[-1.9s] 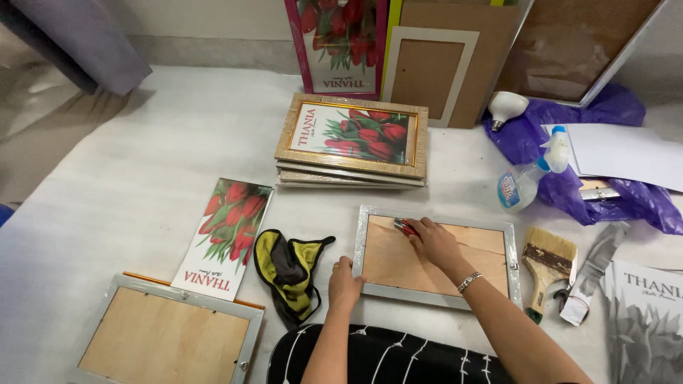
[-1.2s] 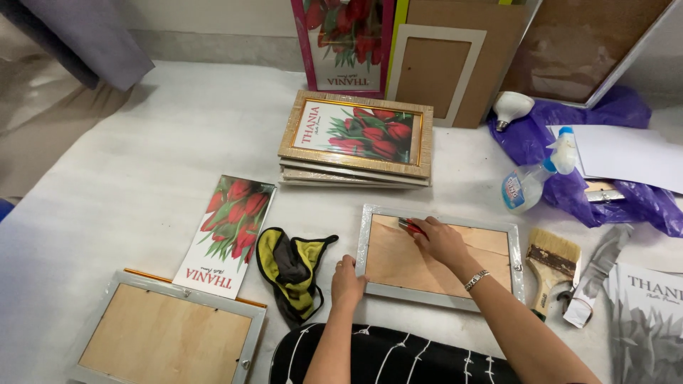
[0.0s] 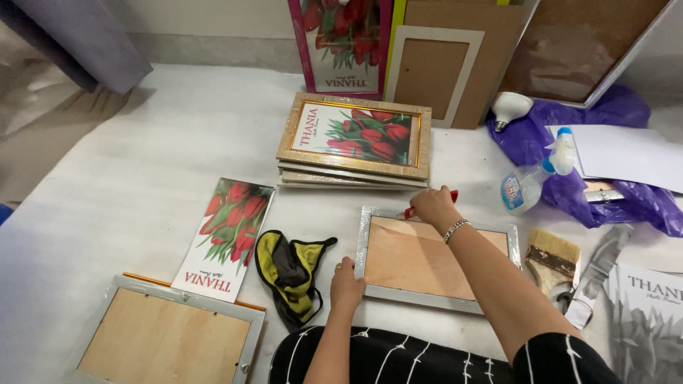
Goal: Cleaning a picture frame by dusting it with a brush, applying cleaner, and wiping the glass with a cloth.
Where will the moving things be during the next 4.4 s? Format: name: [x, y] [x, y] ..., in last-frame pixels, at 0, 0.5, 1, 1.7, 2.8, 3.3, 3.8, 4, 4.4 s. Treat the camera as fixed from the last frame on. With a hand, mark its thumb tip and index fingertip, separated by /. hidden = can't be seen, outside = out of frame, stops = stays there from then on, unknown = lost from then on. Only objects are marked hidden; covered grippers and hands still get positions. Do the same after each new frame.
red-handled pliers: [429, 205] [496, 239] [495, 240] [507, 225] [509, 291] [511, 290] [546, 291] [550, 292] [548, 304]
right hand: [415, 211]/[416, 209] [497, 248]/[490, 230] [493, 247]/[489, 231] [489, 228]/[490, 224] [498, 284]/[512, 271] [511, 270]/[510, 268] [539, 274]/[531, 285] [557, 279]/[552, 290] [552, 311]/[540, 294]

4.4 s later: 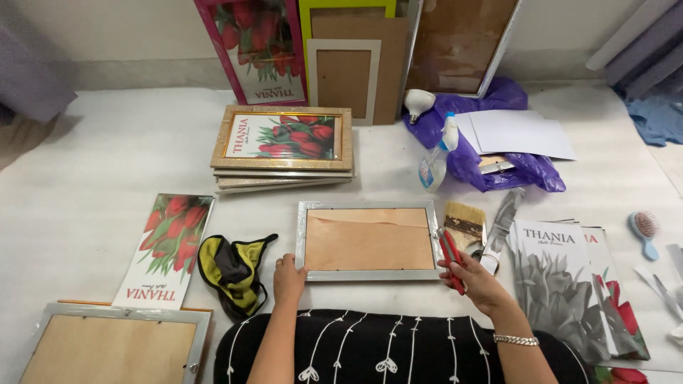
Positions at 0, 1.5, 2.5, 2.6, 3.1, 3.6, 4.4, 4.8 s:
red-handled pliers: [451, 259] [449, 268] [448, 271] [449, 273] [451, 255] [452, 250] [450, 239] [447, 239]
plywood backing board: [368, 240] [365, 240] [363, 240] [362, 240] [369, 235] [372, 235] [341, 201] [338, 177]
left hand: [304, 269]/[293, 259] [427, 253]/[435, 245] [416, 275]/[439, 242] [415, 276]/[440, 243] [424, 255]/[427, 235] [393, 262]/[392, 266] [343, 201]/[347, 207] [336, 181]/[328, 175]
right hand: [453, 264]/[446, 253] [459, 262]/[462, 280] [461, 261]/[457, 287] [460, 260]/[457, 289] [442, 248]/[438, 254] [441, 254]/[442, 252] [440, 238]/[435, 238] [436, 237]/[431, 239]

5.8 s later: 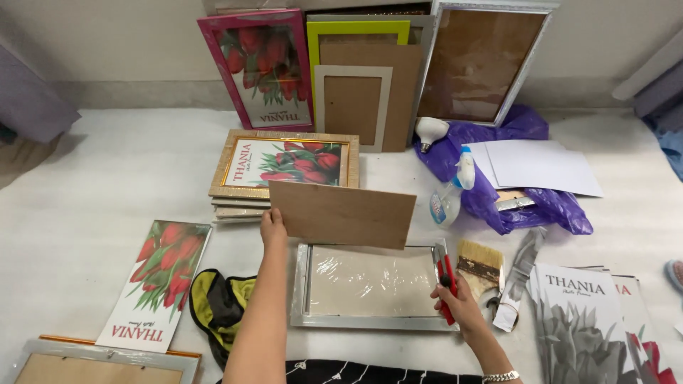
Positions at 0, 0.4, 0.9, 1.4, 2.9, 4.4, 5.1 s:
red-handled pliers: [446, 286] [441, 281] [459, 275] [459, 288] hidden [501, 341] [501, 341]
wide paintbrush: [478, 270] [478, 270] [478, 270] [478, 270] [478, 270] [484, 247] [488, 244]
clear plastic sheet: [371, 283] [371, 283] [371, 283] [374, 286] [497, 280] [540, 309] [540, 309]
left hand: [275, 211]/[278, 211] [275, 207]/[278, 208] [285, 224]/[267, 210] [304, 298]/[293, 283] [509, 312]/[513, 296] [321, 323]/[308, 301] [330, 310]/[314, 288]
right hand: [440, 288]/[441, 277] [435, 281]/[436, 276] [448, 283]/[447, 282] [442, 299]/[451, 297] [476, 305]/[494, 301] [493, 282]/[497, 280] [503, 278]/[510, 279]

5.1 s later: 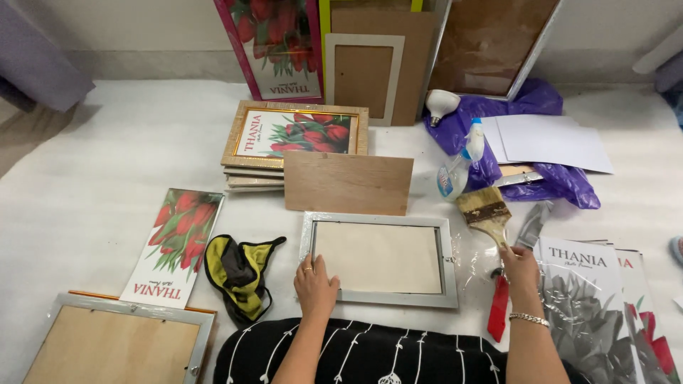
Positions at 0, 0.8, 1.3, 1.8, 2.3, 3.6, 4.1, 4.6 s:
tulip-print paper insert: [377, 257] [377, 257] [376, 260] [374, 244] [283, 257] [176, 247] stops
yellow and grey cloth: [239, 274] [239, 274] [239, 274] [239, 274] [239, 274] [261, 264] [251, 255] [251, 255]
left hand: [335, 279]/[319, 258] [330, 282]/[312, 261] [331, 284]/[313, 262] [327, 283]/[319, 265] [265, 300]/[267, 298] [255, 271]/[247, 250] [302, 276]/[290, 260] [299, 281]/[290, 264]
right hand: [502, 251]/[509, 252] [441, 273]/[438, 260] [433, 271]/[436, 258] [438, 261]/[443, 247] [305, 337]/[291, 316] [431, 298]/[427, 288] [449, 287]/[449, 285] [438, 286]/[449, 280]

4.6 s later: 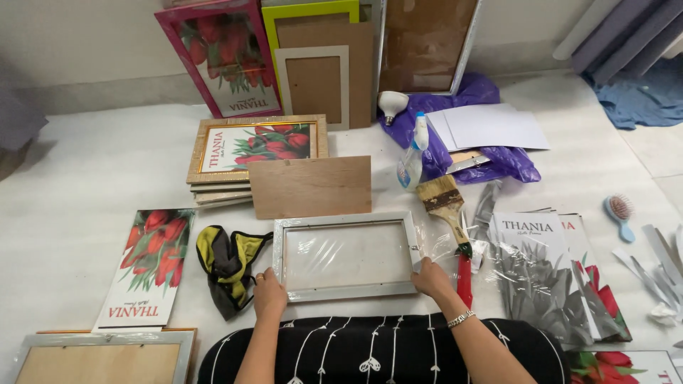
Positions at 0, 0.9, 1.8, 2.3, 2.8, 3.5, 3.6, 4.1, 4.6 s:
wide paintbrush: [446, 207] [453, 226] [306, 268] [298, 227] [355, 240] [477, 266] [480, 269] [397, 285] [314, 270]
left hand: [280, 287]/[270, 272] [279, 276]/[263, 275] [270, 267]/[259, 268] [266, 267]/[256, 269] [258, 264]/[252, 267] [275, 273]/[264, 274] [278, 275]/[266, 276] [298, 295]/[287, 294] [276, 273]/[269, 273]
right hand: [415, 273]/[424, 267] [456, 217]/[473, 215] [303, 253]/[312, 254] [287, 221]/[304, 231] [354, 242]/[359, 232] [508, 271]/[508, 264] [512, 274]/[512, 267] [408, 281]/[411, 272] [316, 264]/[319, 255]

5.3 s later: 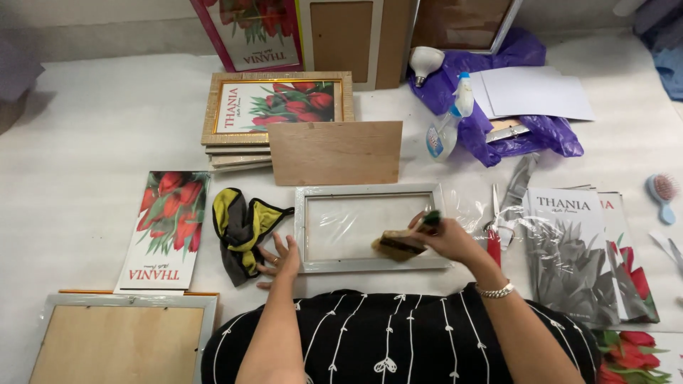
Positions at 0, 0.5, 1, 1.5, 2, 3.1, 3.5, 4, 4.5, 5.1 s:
wide paintbrush: [407, 241] [451, 232] [440, 216] [417, 216] [423, 220] [391, 193] [358, 187] [389, 192] [415, 230] [396, 199]
right hand: [407, 238]/[412, 235] [449, 231]/[454, 234] [444, 222]/[442, 209] [422, 210]/[422, 202] [426, 217]/[428, 209] [402, 199]/[397, 187] [362, 196]/[358, 185] [400, 197]/[396, 182] [415, 218]/[416, 216] [397, 193]/[401, 188]

